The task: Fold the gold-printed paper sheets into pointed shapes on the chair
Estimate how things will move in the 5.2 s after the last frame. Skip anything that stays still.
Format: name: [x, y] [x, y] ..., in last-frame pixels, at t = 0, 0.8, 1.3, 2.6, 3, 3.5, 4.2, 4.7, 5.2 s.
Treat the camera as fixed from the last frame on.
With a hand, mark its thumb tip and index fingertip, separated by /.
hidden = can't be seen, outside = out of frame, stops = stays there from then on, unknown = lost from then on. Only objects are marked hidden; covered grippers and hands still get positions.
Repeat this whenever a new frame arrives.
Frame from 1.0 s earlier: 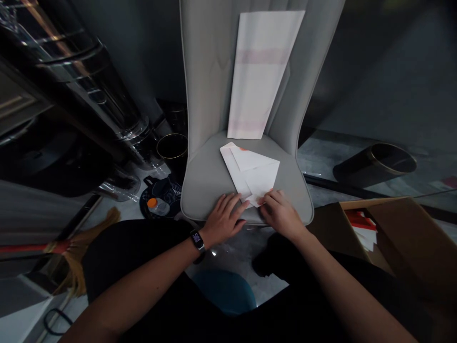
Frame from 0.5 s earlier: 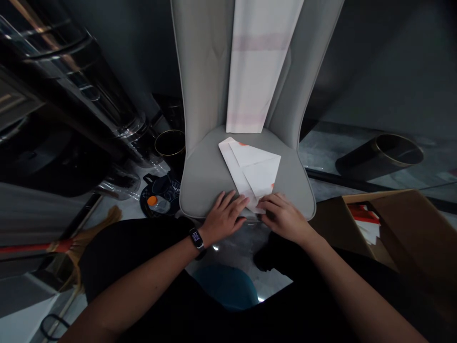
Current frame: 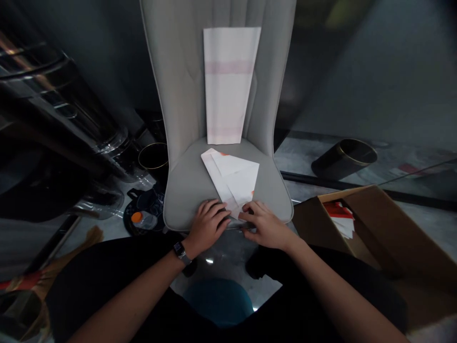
folded white paper with orange and gold print: [233, 181] [231, 180] [231, 178] [233, 179] [230, 179] [230, 178] [227, 191] [229, 186] [234, 198]
left hand: [229, 220]/[232, 213] [234, 217]/[236, 211] [240, 232]/[238, 207] [236, 226]/[239, 208] [239, 225]/[238, 203] [232, 212]/[234, 201] [231, 230]/[235, 226] [227, 211]/[231, 206] [214, 189]/[220, 189]
right hand: [245, 230]/[237, 221] [242, 205]/[242, 207] [242, 205]/[233, 201] [247, 221]/[239, 213] [245, 192]/[249, 183] [245, 189]/[250, 182] [251, 203]/[249, 199] [247, 207]/[240, 203] [259, 203]/[248, 200]

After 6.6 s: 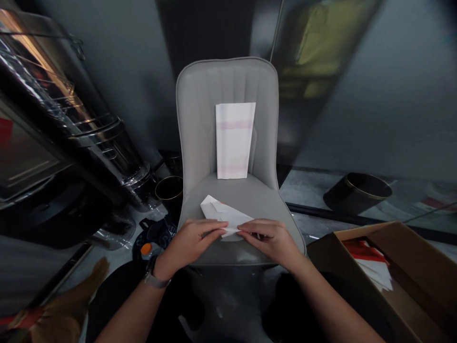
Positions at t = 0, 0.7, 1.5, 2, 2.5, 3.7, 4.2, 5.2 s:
folded white paper with orange and gold print: [227, 218] [222, 218] [222, 219] [235, 223] [241, 233] [241, 238] [239, 240] [239, 233]
left hand: [225, 231]/[231, 225] [213, 228]/[222, 227] [219, 239]/[226, 231] [215, 244]/[225, 236] [204, 236]/[215, 227] [211, 239]/[213, 241] [209, 230]/[209, 232] [207, 223]/[206, 216]
right hand: [240, 233]/[235, 231] [239, 233]/[233, 233] [236, 235]/[229, 233] [228, 249]/[222, 247] [275, 214]/[264, 206] [269, 241]/[261, 224] [264, 225]/[263, 228] [265, 215]/[264, 215]

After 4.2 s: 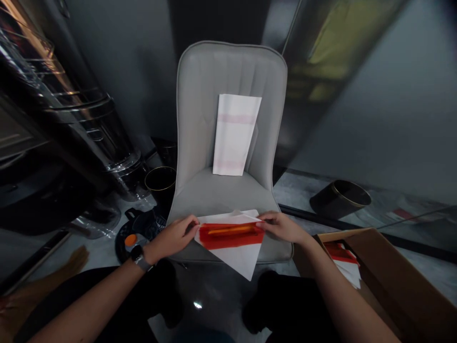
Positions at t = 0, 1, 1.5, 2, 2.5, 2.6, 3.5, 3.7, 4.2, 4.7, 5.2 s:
folded white paper with orange and gold print: [231, 238] [230, 230] [232, 234] [231, 234] [231, 234] [232, 227] [229, 198] [228, 204] [222, 211] stops
left hand: [200, 227]/[200, 228] [198, 219]/[198, 211] [197, 230]/[210, 225] [201, 245]/[209, 227] [201, 248]/[209, 230] [202, 238]/[209, 229] [200, 202]/[199, 199] [202, 198]/[201, 197] [197, 204]/[192, 202] stops
right hand: [257, 225]/[255, 228] [257, 215]/[256, 214] [257, 215]/[252, 211] [260, 229]/[246, 216] [265, 231]/[248, 216] [266, 234]/[249, 216] [268, 201]/[263, 206] [266, 199]/[261, 206] [248, 209]/[252, 209] [249, 211]/[247, 205] [247, 211]/[249, 210]

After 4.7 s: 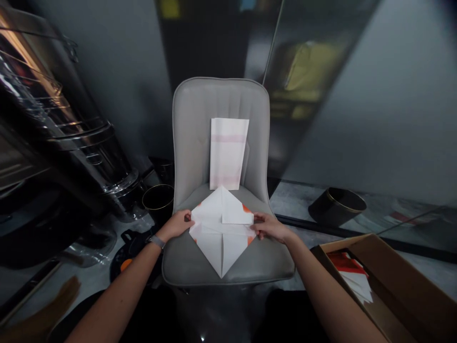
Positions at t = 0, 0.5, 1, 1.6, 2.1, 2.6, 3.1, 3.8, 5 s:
folded white paper with orange and gold print: [222, 228] [223, 230] [224, 237] [225, 248] [225, 250] [223, 249] [226, 249] [233, 243] [234, 245]
left hand: [195, 223]/[191, 222] [196, 222]/[192, 224] [196, 225]/[193, 227] [191, 241]/[200, 232] [198, 254]/[208, 242] [211, 267]/[222, 255] [216, 268]/[225, 262] [234, 288]/[236, 254] [226, 257]/[223, 233]
right hand: [249, 227]/[247, 221] [247, 227]/[250, 226] [253, 231]/[253, 236] [259, 246]/[248, 234] [254, 240]/[247, 235] [244, 243]/[236, 229] [239, 250]/[236, 227] [250, 256]/[252, 222] [247, 281]/[245, 241]

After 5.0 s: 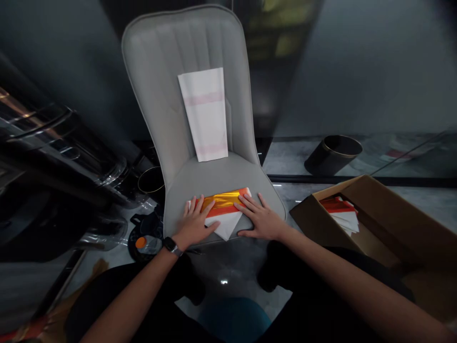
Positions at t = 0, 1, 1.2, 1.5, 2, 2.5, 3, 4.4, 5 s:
folded white paper with orange and gold print: [224, 210] [224, 215] [221, 210] [214, 216] [212, 212] stops
left hand: [218, 222]/[213, 202] [240, 191]/[234, 189] [236, 186]/[232, 185] [219, 184]/[216, 187] [206, 182]/[206, 185] [206, 181]/[207, 185] [208, 182]/[209, 186] stops
right hand: [238, 236]/[234, 204] [243, 199]/[247, 192] [238, 193]/[240, 188] [218, 186]/[219, 186] [212, 185]/[211, 184] stops

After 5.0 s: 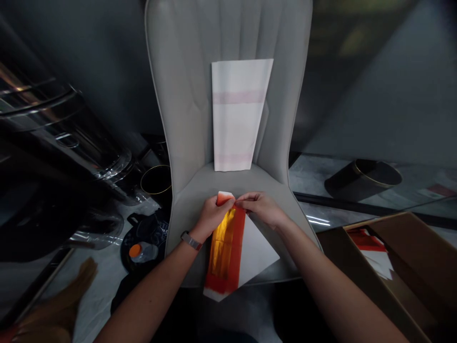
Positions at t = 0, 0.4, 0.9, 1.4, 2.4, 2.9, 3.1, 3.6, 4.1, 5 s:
folded white paper with orange and gold print: [235, 249] [235, 249] [237, 244] [251, 217] [381, 232] [369, 233] [369, 233] hidden hidden hidden
stack of white sheets with pink stripes: [238, 115] [238, 115] [238, 115] [238, 115] [238, 115] [238, 115] [238, 115] [230, 123] [219, 226] [233, 226]
right hand: [236, 204]/[236, 204] [233, 203]/[236, 204] [236, 216]/[236, 218] [267, 215]/[262, 212] [389, 254]/[382, 241] [375, 245]/[369, 242] [372, 214]/[362, 212] [236, 138]/[244, 133] [237, 190]/[231, 185] [238, 204]/[247, 183]

